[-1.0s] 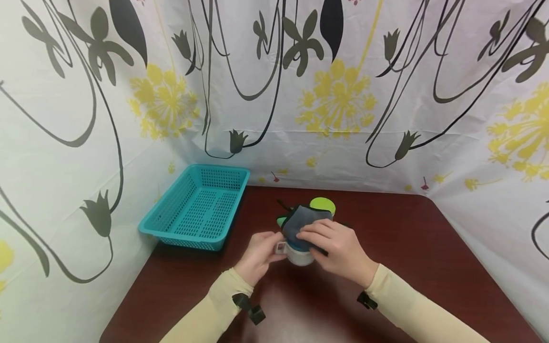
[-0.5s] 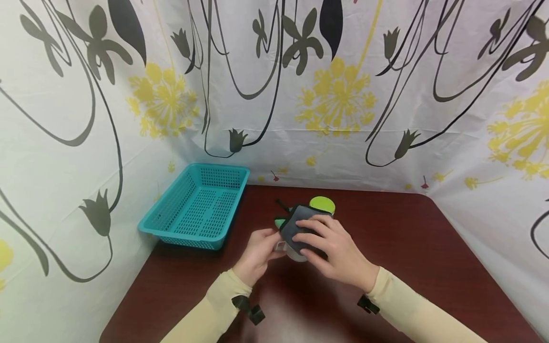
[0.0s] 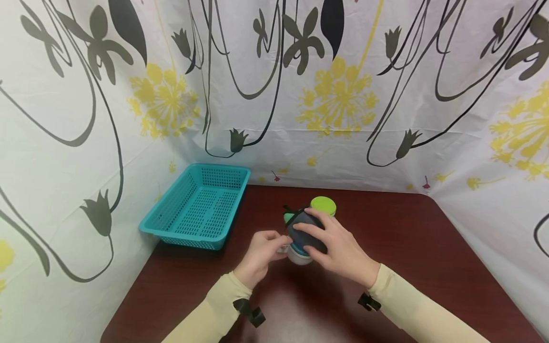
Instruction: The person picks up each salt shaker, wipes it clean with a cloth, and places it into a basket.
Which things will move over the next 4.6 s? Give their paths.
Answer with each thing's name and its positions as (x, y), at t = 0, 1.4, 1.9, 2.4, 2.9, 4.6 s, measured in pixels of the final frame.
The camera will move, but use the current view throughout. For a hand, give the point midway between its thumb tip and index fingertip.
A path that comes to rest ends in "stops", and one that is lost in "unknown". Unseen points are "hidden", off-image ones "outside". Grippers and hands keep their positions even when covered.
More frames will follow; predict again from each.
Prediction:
white salt shaker with blue lid: (299, 251) (295, 225) (279, 197) (247, 177) (225, 172) (208, 187)
dark gray and green cloth: (306, 230) (323, 206) (347, 195) (360, 196) (371, 199) (375, 213)
left hand: (293, 243) (286, 218) (269, 189) (236, 169) (213, 164) (198, 185)
right hand: (306, 238) (334, 217) (360, 206) (372, 205) (381, 209) (385, 221)

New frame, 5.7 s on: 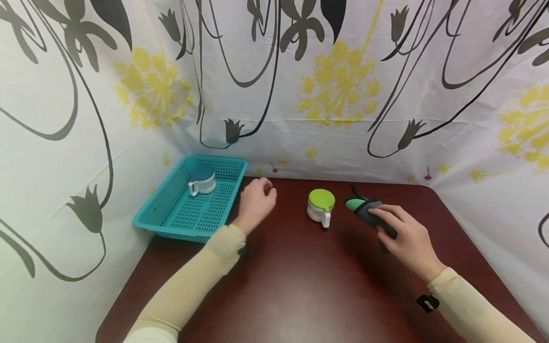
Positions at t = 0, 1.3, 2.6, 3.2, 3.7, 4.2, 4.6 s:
white salt shaker with lime green lid: (321, 206) (321, 204) (311, 214) (293, 220) (289, 227) (294, 231) (296, 236)
dark gray and green cloth: (371, 214) (369, 247) (368, 247) (364, 233) (351, 222) (322, 221) (310, 226)
left hand: (278, 188) (332, 214) (313, 214) (293, 220) (287, 229) (293, 233) (297, 234)
right hand: (380, 221) (373, 245) (374, 251) (373, 233) (362, 224) (333, 223) (313, 234)

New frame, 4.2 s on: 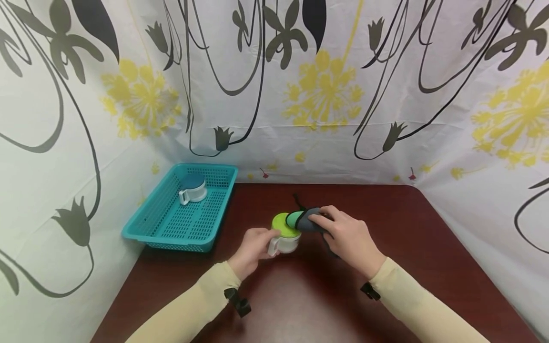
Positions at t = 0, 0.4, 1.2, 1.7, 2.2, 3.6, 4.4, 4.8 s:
white salt shaker with lime green lid: (286, 233) (287, 238) (289, 238) (288, 239) (287, 240) (288, 243) (290, 251) (293, 245)
dark gray and green cloth: (312, 222) (300, 228) (309, 223) (305, 224) (299, 229) (299, 229) (295, 228) (304, 224)
left hand: (284, 236) (288, 236) (289, 242) (289, 241) (290, 240) (289, 245) (293, 246) (292, 250)
right hand: (322, 224) (304, 235) (317, 230) (311, 233) (302, 239) (305, 238) (296, 240) (306, 231)

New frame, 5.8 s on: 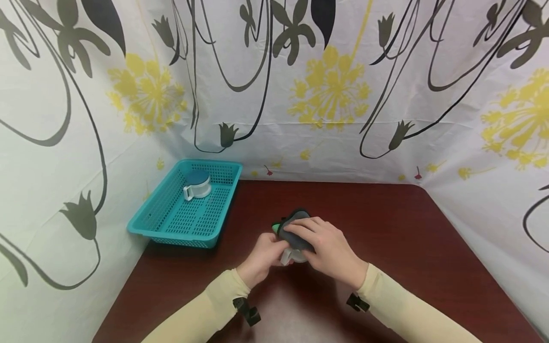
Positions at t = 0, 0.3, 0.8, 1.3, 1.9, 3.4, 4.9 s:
white salt shaker with lime green lid: (297, 253) (297, 255) (299, 251) (300, 245) (298, 252) (295, 240) (284, 214)
dark gray and green cloth: (295, 230) (297, 231) (300, 227) (307, 224) (298, 229) (307, 222) (301, 234)
left hand: (300, 243) (300, 245) (301, 246) (299, 247) (299, 247) (295, 242) (285, 221)
right hand: (298, 237) (298, 241) (305, 237) (310, 230) (301, 239) (311, 225) (300, 241)

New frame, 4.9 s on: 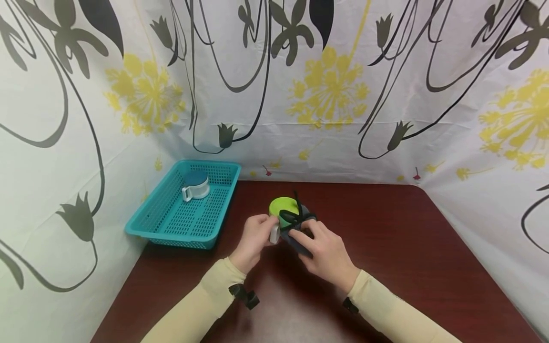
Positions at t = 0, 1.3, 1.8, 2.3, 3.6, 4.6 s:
right hand: (298, 242) (297, 237) (298, 242) (299, 244) (305, 227) (311, 222)

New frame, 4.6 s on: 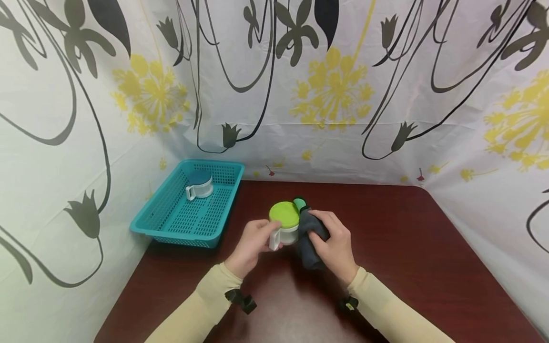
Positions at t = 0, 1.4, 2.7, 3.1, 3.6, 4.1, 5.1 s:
white salt shaker with lime green lid: (284, 223) (289, 228) (291, 237) (291, 236) (290, 233) (291, 233) (299, 238)
dark gray and green cloth: (311, 236) (315, 250) (320, 244) (320, 244) (318, 258) (318, 256) (328, 253)
left hand: (286, 226) (287, 231) (291, 239) (291, 239) (289, 236) (288, 238) (292, 244)

